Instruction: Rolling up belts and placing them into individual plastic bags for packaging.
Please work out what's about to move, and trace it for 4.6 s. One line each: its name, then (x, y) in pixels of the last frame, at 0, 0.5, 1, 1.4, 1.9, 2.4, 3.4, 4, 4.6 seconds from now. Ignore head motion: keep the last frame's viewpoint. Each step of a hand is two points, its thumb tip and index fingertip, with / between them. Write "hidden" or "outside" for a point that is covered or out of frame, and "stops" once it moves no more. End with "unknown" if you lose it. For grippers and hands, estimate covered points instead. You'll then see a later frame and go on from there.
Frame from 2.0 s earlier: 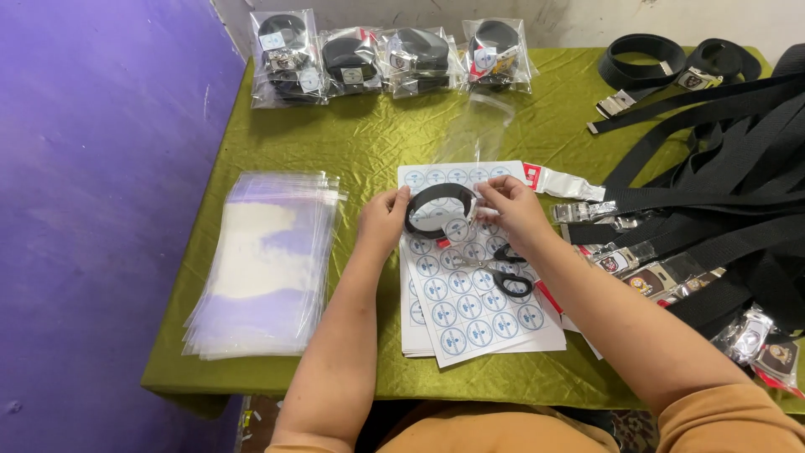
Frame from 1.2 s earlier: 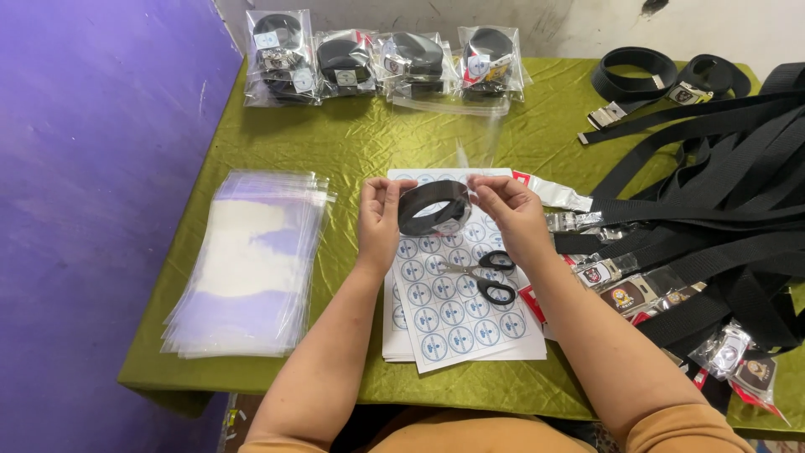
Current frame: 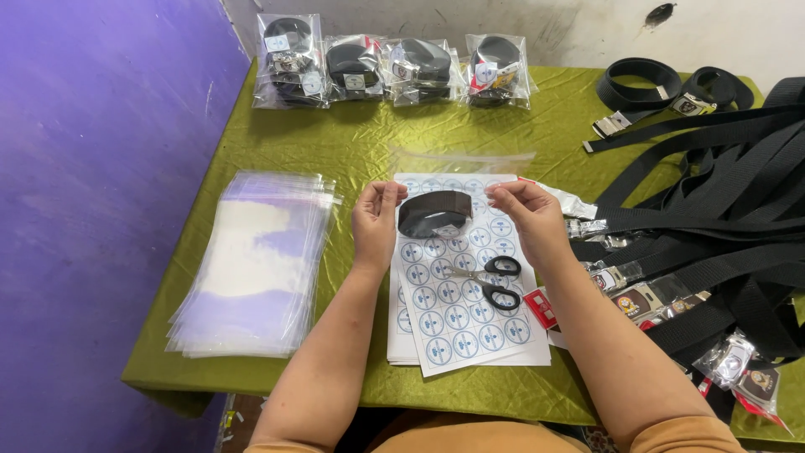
rolled black belt in clear plastic bag: (438, 211) (440, 215) (442, 222) (439, 223) (438, 219) (446, 203) (444, 194) (445, 195) (409, 110)
left hand: (392, 183)/(403, 193) (395, 186)/(399, 203) (398, 186)/(402, 202) (407, 188)/(397, 204) (426, 224)/(421, 201) (400, 190)/(425, 184) (424, 200)/(420, 192) (427, 201)/(416, 183) (393, 185)/(391, 179)
right hand: (496, 192)/(495, 187) (506, 184)/(500, 192) (508, 183)/(501, 192) (502, 188)/(500, 203) (481, 204)/(502, 177) (494, 194)/(491, 188) (470, 208)/(471, 198) (471, 213)/(468, 201) (430, 117)/(434, 114)

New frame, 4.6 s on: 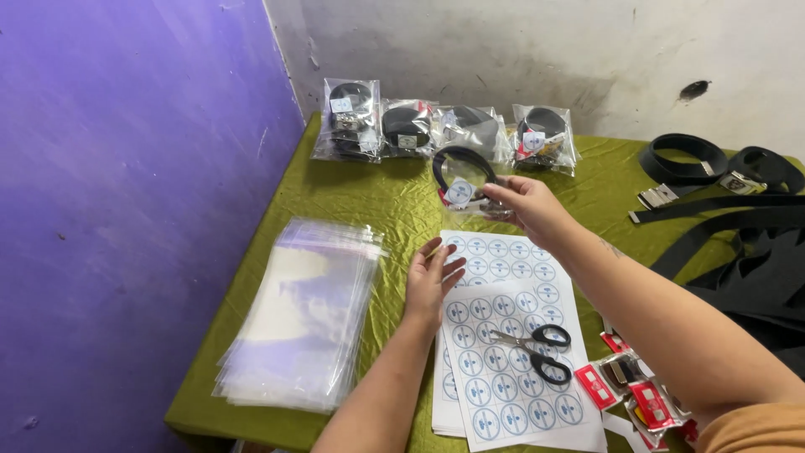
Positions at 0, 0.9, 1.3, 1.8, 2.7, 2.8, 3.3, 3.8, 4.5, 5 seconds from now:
rolled black belt in clear plastic bag: (465, 180) (406, 110) stops
black belt with wrapped silver buckle: (699, 303) (699, 303) (699, 303) (699, 303) (699, 303) (699, 303) (700, 305) (697, 297) (629, 313) (545, 295)
left hand: (443, 248)/(439, 240) (444, 252)/(439, 243) (445, 252)/(439, 243) (445, 253)/(440, 244) (479, 277)/(473, 260) (476, 306)/(463, 267) (473, 305)/(453, 256) (479, 291)/(467, 258) (549, 325)/(548, 276) (494, 278)/(501, 272)
right hand: (485, 188)/(487, 183) (416, 106)/(429, 113) (417, 111)/(437, 105) (441, 102)/(453, 103) (689, 302)/(692, 285) (702, 311)/(695, 299) (730, 330)/(715, 309) (728, 303)/(716, 286) (644, 312)/(664, 312) (574, 309)/(602, 309)

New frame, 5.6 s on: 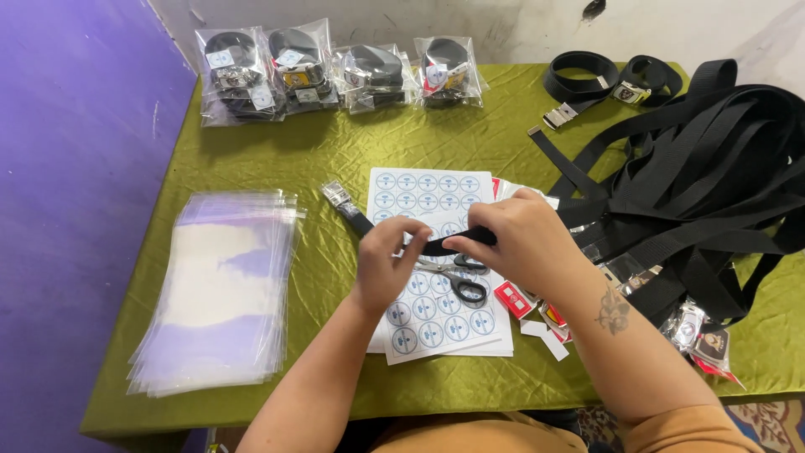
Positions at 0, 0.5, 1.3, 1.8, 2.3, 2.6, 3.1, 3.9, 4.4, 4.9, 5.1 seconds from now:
black belt with wrapped silver buckle: (447, 244) (463, 218) (454, 211) (458, 213) (462, 210) (440, 182) (502, 154) (382, 237) (410, 271) (430, 289) (426, 289)
coiled black belt with yellow emblem buckle: (581, 78) (581, 78) (576, 78) (581, 75) (582, 74) (567, 65) stops
left hand: (431, 229)/(429, 231) (408, 211)/(411, 226) (392, 209)/(396, 222) (396, 211)/(398, 225) (395, 211)/(398, 224) (369, 198)/(382, 222) (420, 228)/(398, 245) (345, 197)/(351, 187) (426, 223)/(428, 208) (465, 264)/(467, 250) (464, 267)/(464, 258)
right hand: (449, 243)/(476, 234) (546, 91)/(547, 86) (572, 97)/(581, 99) (576, 107)/(588, 93) (582, 102)/(597, 88) (488, 185)/(493, 142) (591, 45)/(581, 50) (396, 282)/(381, 272) (454, 233)/(452, 204) (481, 214)/(478, 198) (480, 213)/(470, 193)

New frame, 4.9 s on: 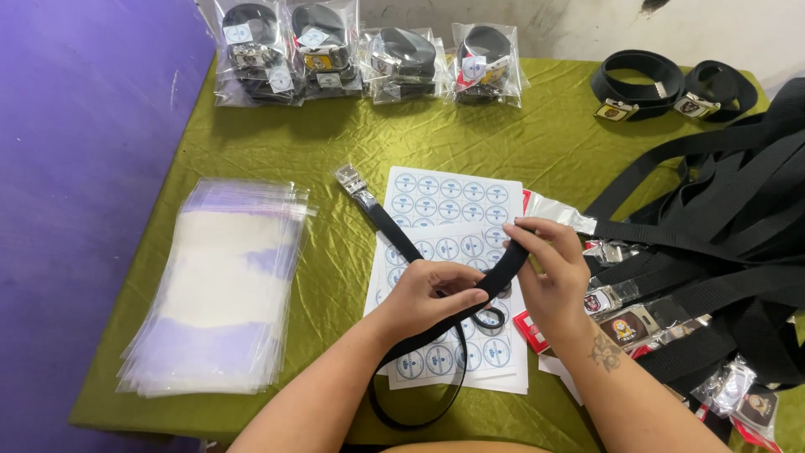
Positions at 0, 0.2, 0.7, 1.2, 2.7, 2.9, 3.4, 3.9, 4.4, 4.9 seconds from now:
black belt with wrapped silver buckle: (440, 322) (435, 320) (433, 302) (435, 295) (449, 289) stops
left hand: (481, 297)/(484, 280) (480, 300)/(480, 288) (469, 265)/(460, 262) (453, 262)/(473, 245) (463, 262)/(462, 250) (464, 263)/(463, 253) (464, 261)/(458, 260) (465, 259)/(455, 258) (460, 253)/(456, 257) (462, 266)/(457, 238)
right hand: (504, 241)/(503, 226) (503, 239)/(494, 217) (472, 263)/(470, 256) (471, 258)/(474, 256) (480, 256)/(471, 268) (482, 256)/(471, 268) (480, 262)/(470, 269) (467, 277)/(465, 272) (486, 262)/(479, 251) (481, 262)/(475, 252)

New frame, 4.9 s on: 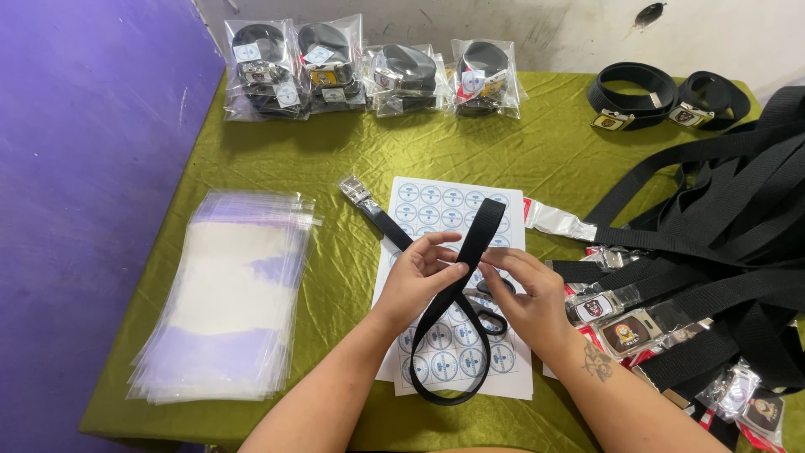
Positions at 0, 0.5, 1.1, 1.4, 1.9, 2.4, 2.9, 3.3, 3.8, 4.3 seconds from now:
black belt with wrapped silver buckle: (452, 289) (448, 287) (468, 292) (478, 286) (487, 280) (468, 272) (481, 280) (473, 267) (472, 263) (492, 257)
left hand: (465, 269)/(461, 242) (462, 270)/(460, 247) (481, 292)/(480, 247) (484, 314)/(483, 249) (487, 301)/(484, 265) (469, 281)/(467, 248) (487, 307)/(474, 243) (478, 279)/(469, 244) (480, 281)/(464, 234) (488, 291)/(481, 246)
right hand: (484, 266)/(479, 255) (484, 267)/(488, 250) (492, 261)/(486, 253) (500, 257)/(501, 241) (509, 243)/(510, 232) (495, 264)/(474, 239) (487, 265)/(481, 248) (480, 277)/(481, 239) (476, 273)/(475, 231) (491, 261)/(510, 208)

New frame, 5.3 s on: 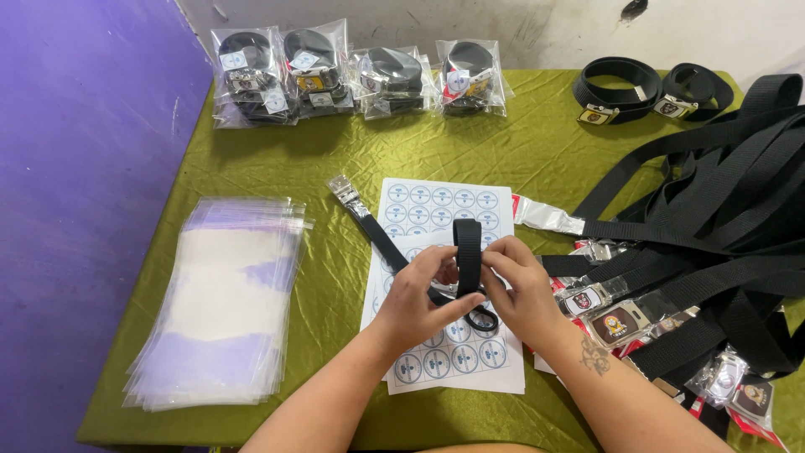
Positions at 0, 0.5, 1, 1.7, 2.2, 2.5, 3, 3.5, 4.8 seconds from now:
black belt with wrapped silver buckle: (467, 258) (480, 238) (462, 239) (473, 258) (471, 238) (478, 242) (446, 253) (442, 261) (443, 252)
left hand: (483, 295)/(466, 255) (460, 270)/(465, 254) (442, 256)/(445, 256) (447, 260)/(454, 264) (459, 269)/(457, 261) (454, 266)/(456, 260) (445, 279)/(450, 275) (432, 256)/(441, 258) (437, 251)/(439, 244)
right hand: (481, 263)/(472, 260) (509, 242)/(487, 244) (514, 235)/(505, 227) (496, 258)/(490, 240) (485, 262)/(476, 263) (517, 231)/(499, 234) (453, 294)/(451, 257) (444, 298)/(448, 275) (461, 277)/(455, 257)

